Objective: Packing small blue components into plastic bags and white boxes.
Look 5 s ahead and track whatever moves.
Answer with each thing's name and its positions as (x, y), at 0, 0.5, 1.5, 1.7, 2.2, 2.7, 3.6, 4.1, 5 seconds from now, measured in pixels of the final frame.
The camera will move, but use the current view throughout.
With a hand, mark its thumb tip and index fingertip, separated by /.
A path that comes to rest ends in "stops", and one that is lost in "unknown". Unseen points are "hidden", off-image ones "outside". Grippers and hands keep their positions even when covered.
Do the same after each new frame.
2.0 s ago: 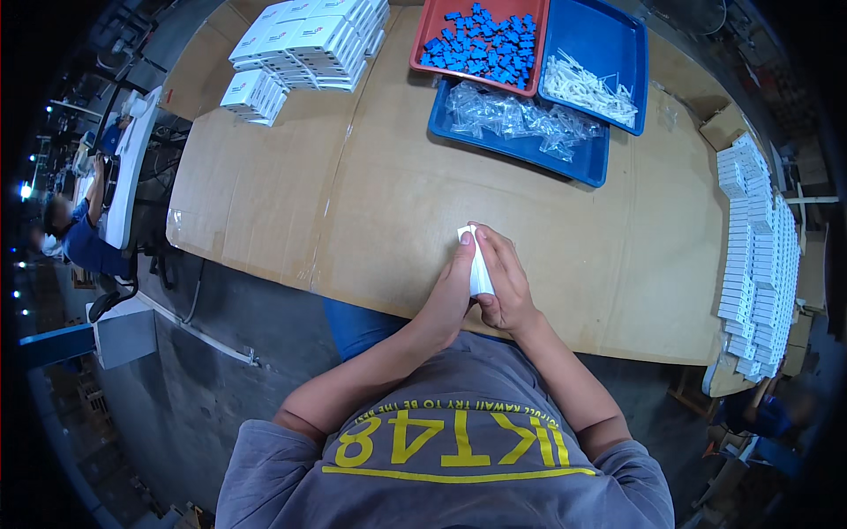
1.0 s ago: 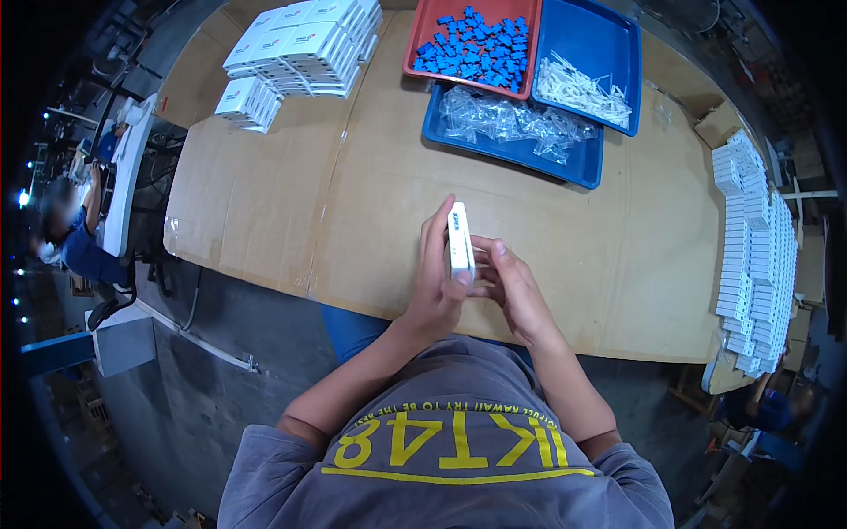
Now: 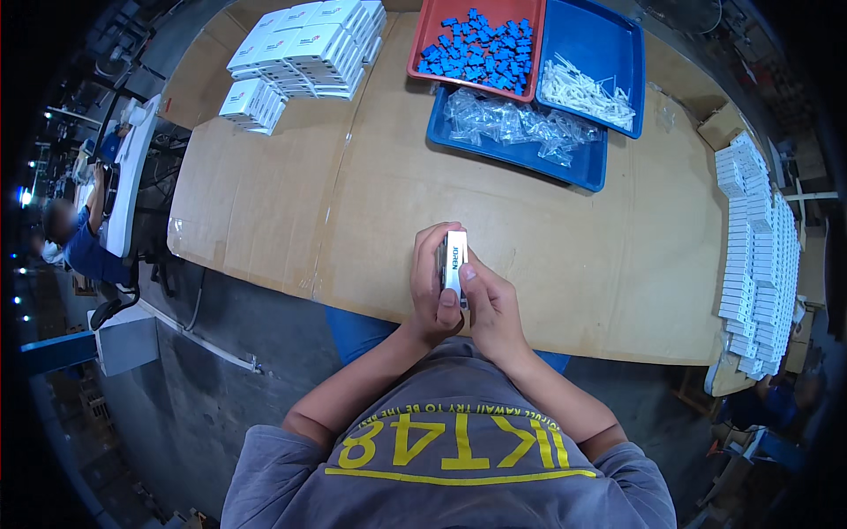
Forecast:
small white printed box: (454, 266) (452, 271) (476, 271) (478, 268) (455, 239) (452, 241) (461, 249) (465, 244) (446, 245)
left hand: (449, 289)/(449, 226) (442, 293)/(448, 231) (445, 230)/(492, 235) (448, 231)/(492, 240) (457, 234)/(461, 218) (443, 231)/(460, 229) (448, 238)/(468, 240) (477, 269)/(451, 204) (426, 249)/(442, 207)
right hand: (463, 270)/(457, 237) (470, 271)/(448, 285) (457, 309)/(465, 240) (458, 311)/(468, 242) (491, 250)/(481, 213) (467, 270)/(467, 236) (475, 273)/(473, 244) (481, 249)/(465, 242) (456, 280)/(463, 242)

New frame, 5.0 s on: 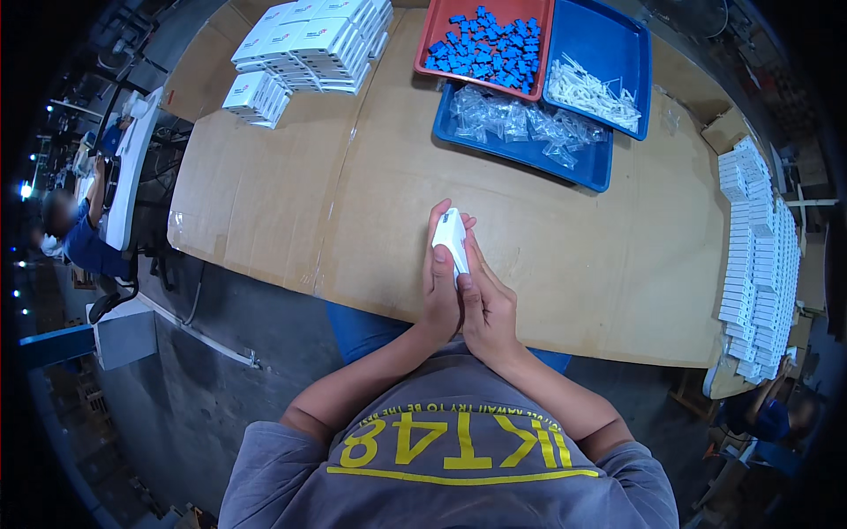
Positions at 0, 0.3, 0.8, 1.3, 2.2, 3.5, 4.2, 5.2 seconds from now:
small white printed box: (451, 242) (460, 236) (464, 242) (460, 250) (466, 249) (458, 264) (465, 244) (496, 239)
left hand: (432, 245)/(447, 204) (440, 233)/(456, 197) (456, 238)/(469, 213) (434, 248)/(455, 194) (484, 281)/(454, 201) (446, 280)/(456, 225) (431, 222)/(462, 205) (503, 263)/(499, 222)
right hand: (460, 278)/(468, 239) (466, 267)/(478, 230) (471, 268)/(479, 232) (497, 242)/(476, 232) (478, 254)/(473, 234) (473, 273)/(456, 246) (467, 283)/(493, 219) (523, 254)/(506, 211)

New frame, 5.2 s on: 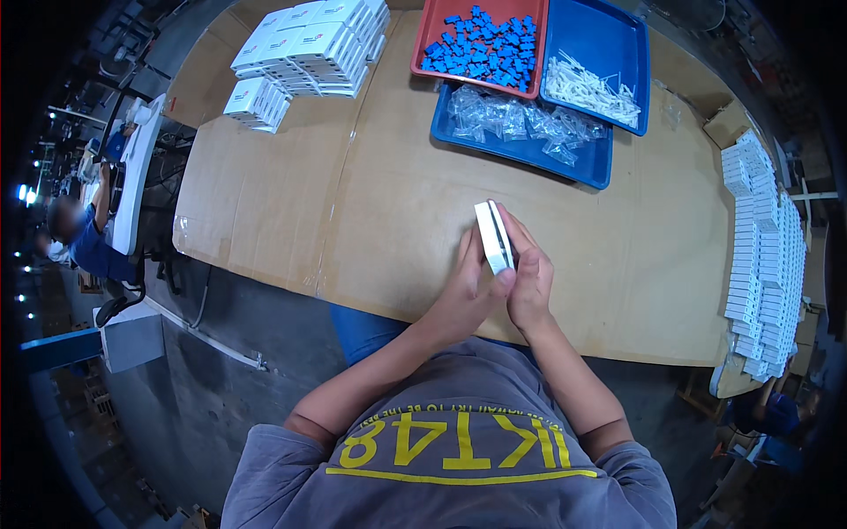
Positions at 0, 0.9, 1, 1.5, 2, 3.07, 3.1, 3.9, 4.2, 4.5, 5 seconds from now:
small white printed box: (494, 238) (457, 238) (455, 239) (451, 241) (484, 236) (459, 241) (459, 242) (447, 248) (452, 240) (475, 250) (463, 260)
left hand: (501, 262)/(498, 221) (447, 225)/(467, 229) (447, 227)/(467, 230) (439, 231)/(461, 232) (489, 272)/(470, 193) (436, 252)/(457, 199) (436, 253)/(458, 201) (404, 249)/(437, 196) (406, 221)/(439, 187) (485, 286)/(466, 205) (478, 298)/(454, 215)
right hand: (520, 252)/(503, 209) (476, 262)/(473, 233) (476, 263)/(473, 235) (474, 265)/(471, 237) (504, 235)/(484, 233) (464, 276)/(474, 234) (465, 277)/(474, 235) (477, 290)/(468, 234) (485, 246)/(473, 235) (492, 248)/(473, 237) (468, 259)/(474, 227)

